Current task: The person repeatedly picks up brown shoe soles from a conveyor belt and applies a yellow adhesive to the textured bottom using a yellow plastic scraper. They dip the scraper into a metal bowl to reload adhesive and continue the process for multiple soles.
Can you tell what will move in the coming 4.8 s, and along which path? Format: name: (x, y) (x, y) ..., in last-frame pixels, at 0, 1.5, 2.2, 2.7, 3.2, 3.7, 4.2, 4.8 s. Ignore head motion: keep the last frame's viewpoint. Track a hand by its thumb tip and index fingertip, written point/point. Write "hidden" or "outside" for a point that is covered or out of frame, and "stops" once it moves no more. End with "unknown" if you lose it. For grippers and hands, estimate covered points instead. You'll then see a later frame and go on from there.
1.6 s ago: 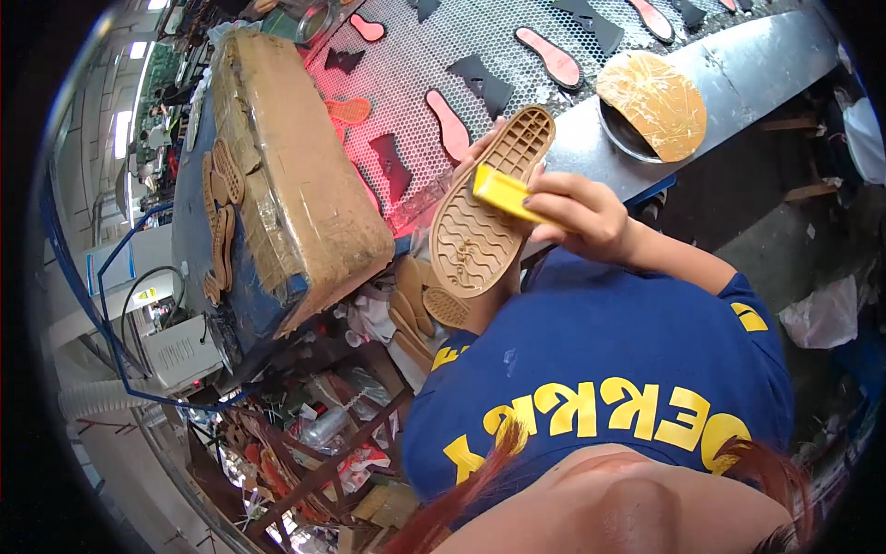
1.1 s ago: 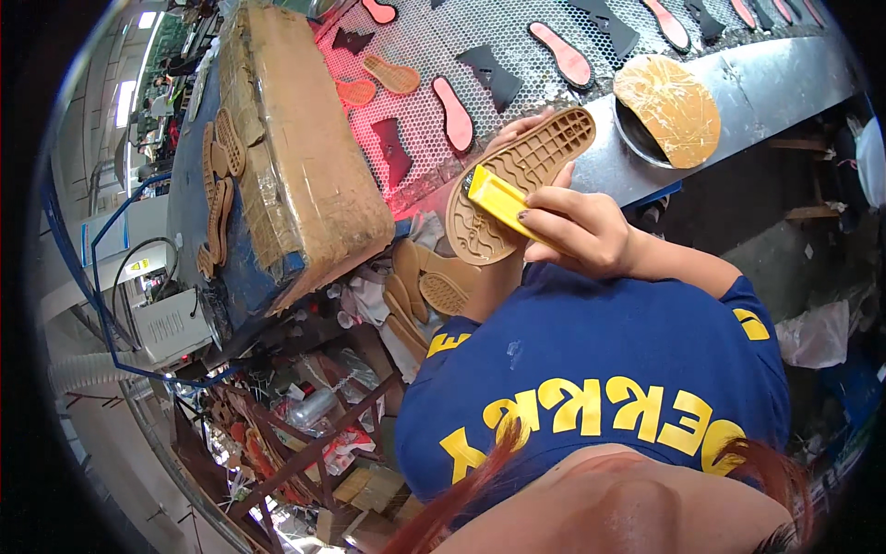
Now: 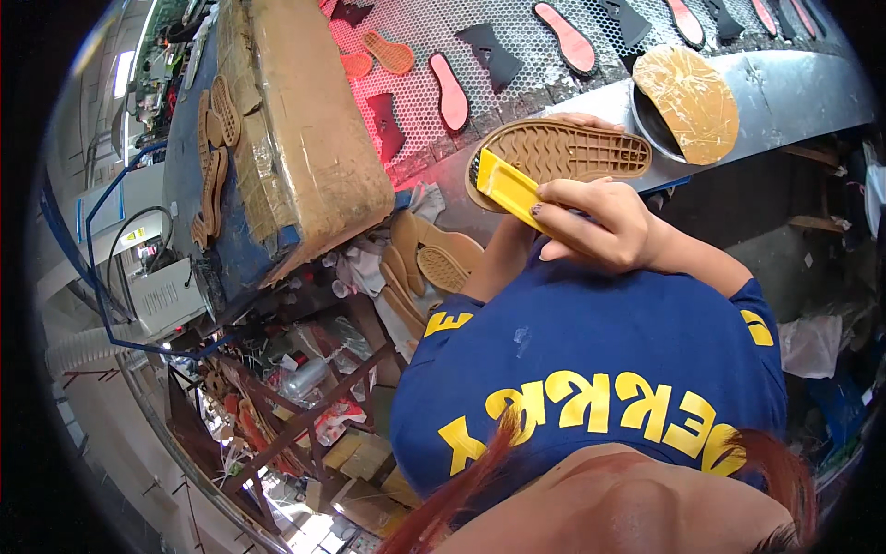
yellow plastic scraper: (515, 193) (580, 92) (633, 110) (602, 132) (580, 142) (566, 114) (594, 92) (704, 137)
brown shoe sole: (556, 161) (520, 153) (542, 161) (545, 156) (533, 149) (525, 145) (514, 144) (359, 52)
left hand: (568, 172)/(573, 124) (489, 168)/(571, 136) (499, 181)/(581, 152) (497, 167)/(570, 148) (490, 139)/(554, 132) (499, 138)/(544, 132) (498, 134)/(544, 113) (390, 96)/(410, 79)
right hand: (545, 250)/(545, 212) (611, 116)/(612, 105) (614, 102)/(620, 89) (584, 123)/(586, 108) (565, 146)/(562, 132) (545, 134)/(542, 123) (570, 102)/(569, 91) (694, 130)/(694, 119)

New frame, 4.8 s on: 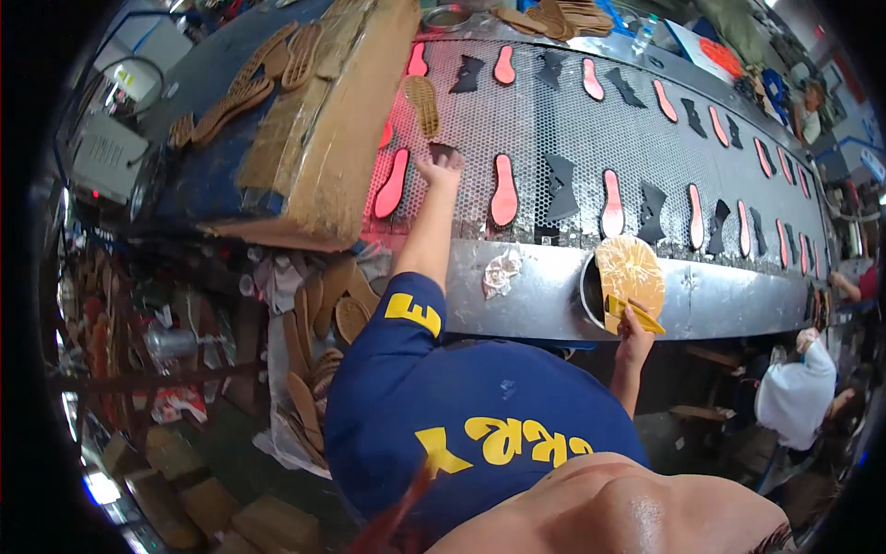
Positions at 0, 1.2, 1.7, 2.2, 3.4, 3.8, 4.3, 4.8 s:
yellow plastic scraper: (634, 314) (615, 304) (610, 306) (606, 299) (603, 249) (608, 250) (585, 267) (547, 295)
brown shoe sole: (422, 105) (403, 117) (403, 117) (403, 117) hidden hidden hidden hidden
brown shoe sole: (352, 320) (360, 299) (382, 288) (437, 243) (554, 273) (560, 277) (558, 274) (540, 255)
left hand: (412, 157)/(432, 155) (381, 323)/(342, 310) (406, 299)/(380, 298) (421, 240)/(437, 248) (509, 265)/(550, 269) (511, 271)/(551, 271) (502, 254)/(553, 267) (497, 238)/(542, 247)
right hand: (629, 307)/(632, 300) (608, 302)/(610, 295) (607, 308)/(608, 298) (601, 299)/(607, 295) (594, 257)/(617, 248) (594, 253)/(617, 247) (573, 281)/(592, 266) (534, 307)/(555, 292)

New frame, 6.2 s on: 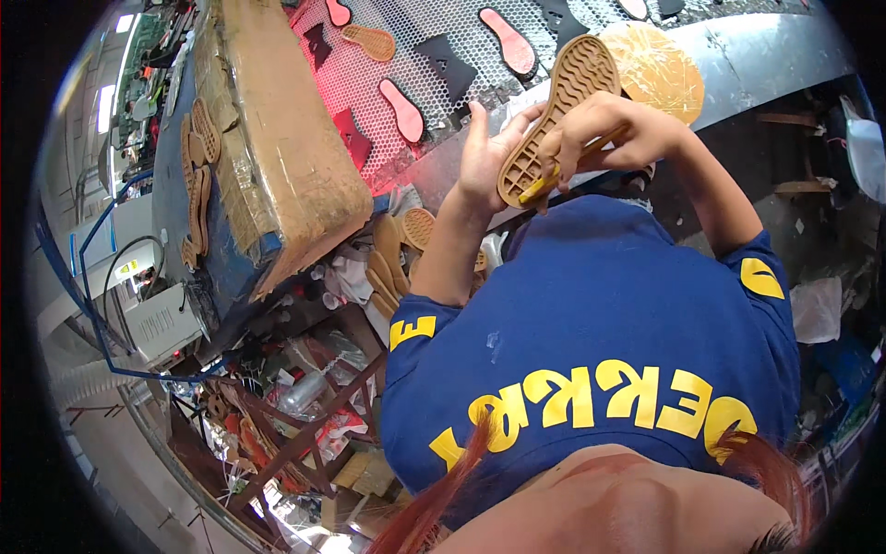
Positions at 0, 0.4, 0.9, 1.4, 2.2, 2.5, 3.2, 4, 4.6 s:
yellow plastic scraper: (548, 180) (627, 98) (615, 103) (582, 88) (505, 139) (489, 165) (483, 170) (510, 102) (488, 54)
brown shoe sole: (558, 122) (460, 96) (446, 162) (454, 159) (480, 153) (487, 146) (507, 135) (494, 141) (476, 133)
left hand: (465, 100)/(555, 108) (444, 127)/(467, 95) (494, 144)/(429, 112) (496, 135)/(459, 105) (492, 123)/(457, 94) (532, 113)/(486, 80) (478, 114)/(509, 90) (551, 155)/(542, 94) (427, 100)/(502, 80)
right hand: (585, 178)/(572, 175) (629, 97)/(626, 90) (615, 109)/(617, 100) (604, 108)/(597, 87) (507, 182)/(517, 140) (500, 213)/(504, 165) (504, 219)/(499, 171) (550, 113)/(547, 100) (520, 71)/(508, 58)

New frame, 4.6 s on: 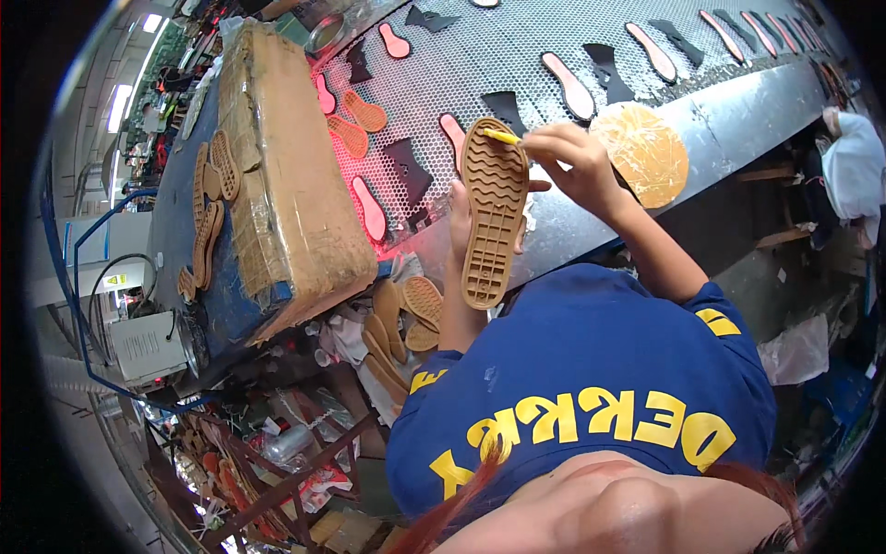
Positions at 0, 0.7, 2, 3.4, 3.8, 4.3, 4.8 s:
yellow plastic scraper: (509, 138) (514, 146) (652, 163) (644, 193) (626, 183) (617, 181) (614, 181)
brown shoe sole: (493, 211) (464, 230) (337, 124) (388, 112) stops
brown shoe sole: (425, 302) (425, 302) (425, 302) (428, 302) (434, 265) (483, 196) (513, 195)
left hand: (452, 175)/(518, 162) (450, 173)/(510, 154) (394, 187)/(386, 176) (464, 307)/(419, 317) (446, 267)/(446, 268) (485, 237)/(488, 208) (492, 227)/(512, 208)
right hand: (535, 156)/(527, 143) (528, 158)/(510, 147) (655, 152)/(649, 144) (642, 190)/(640, 180) (627, 181)/(625, 174) (618, 186)/(615, 178) (619, 180)/(618, 173)

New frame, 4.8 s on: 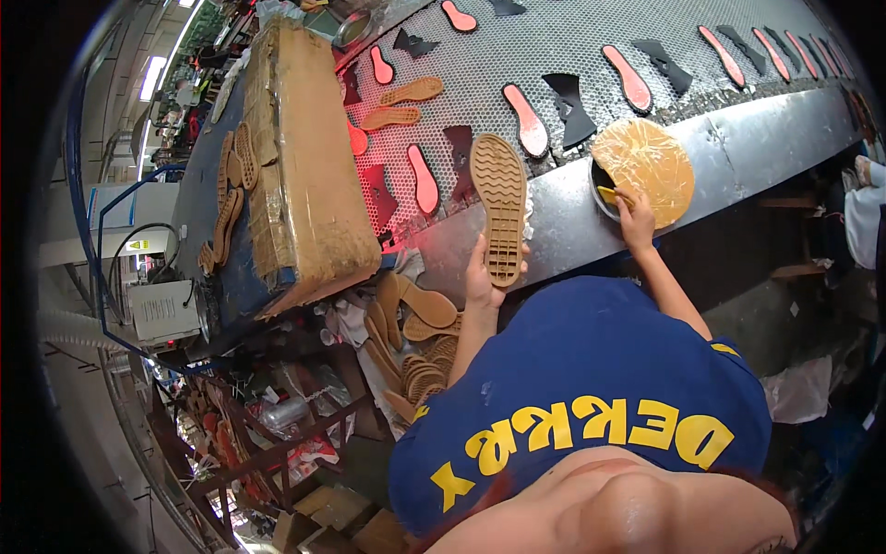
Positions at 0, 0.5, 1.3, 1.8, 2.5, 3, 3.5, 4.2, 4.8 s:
yellow plastic scraper: (615, 198) (615, 160) (564, 157) (543, 197) (536, 253) (535, 257) (544, 259) (630, 166) (615, 197)
brown shoe sole: (501, 208) (515, 217) (536, 208) (526, 211) (513, 195) (520, 195) (548, 207) (500, 189) (465, 243)
left hand: (481, 235)/(503, 218) (482, 242)/(510, 221) (488, 237)/(530, 218) (466, 238)/(518, 218) (460, 220)/(504, 196) (458, 217)/(511, 195) (467, 210)/(535, 204) (465, 217)/(503, 194) (486, 255)/(445, 205)
right hand: (620, 198)/(619, 190) (642, 160)/(633, 152) (570, 181)/(574, 159) (560, 225)/(558, 199) (550, 275)/(548, 250) (554, 279)/(551, 258) (575, 266)/(563, 252) (659, 167)/(649, 162) (615, 205)/(611, 200)

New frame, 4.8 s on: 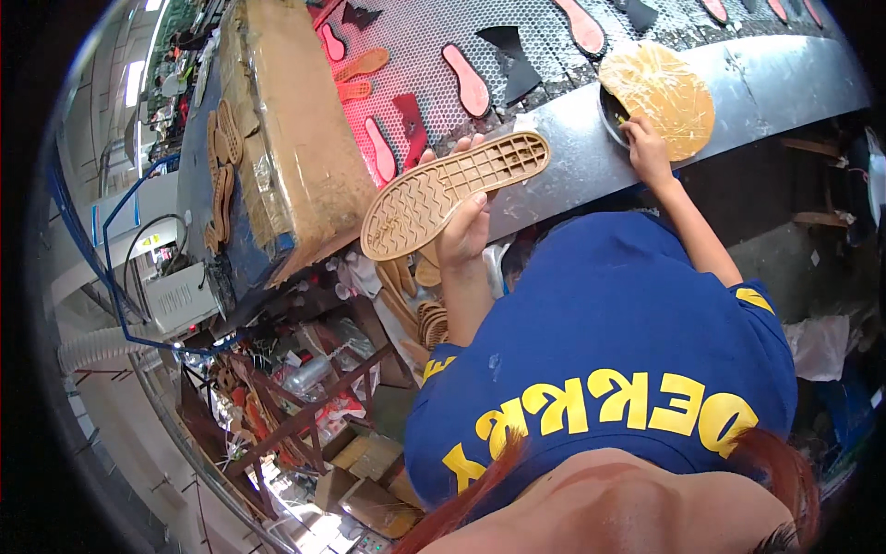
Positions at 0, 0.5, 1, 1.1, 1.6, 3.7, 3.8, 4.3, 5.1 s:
yellow plastic scraper: (627, 126) (612, 118) (545, 145) (541, 147) (474, 208) (485, 164) (488, 134) (491, 146) (613, 98)
brown shoe sole: (451, 191) (457, 208) (458, 212) (464, 206) (465, 200) (465, 176) (468, 179) (478, 175) (418, 92)
left hand: (483, 199)/(432, 148) (500, 194)/(440, 161) (509, 198)/(441, 169) (512, 195)/(448, 163) (463, 172)/(459, 129) (422, 155)/(482, 124) (426, 160)/(484, 130) (434, 155)/(486, 129) (374, 85)/(398, 61)
right hand: (628, 134)/(623, 129) (640, 129)/(628, 115) (557, 182)/(563, 150) (550, 188)/(557, 155) (493, 251)/(491, 209) (515, 147)/(495, 139) (517, 132)/(497, 122) (504, 138)/(491, 131) (624, 91)/(621, 84)

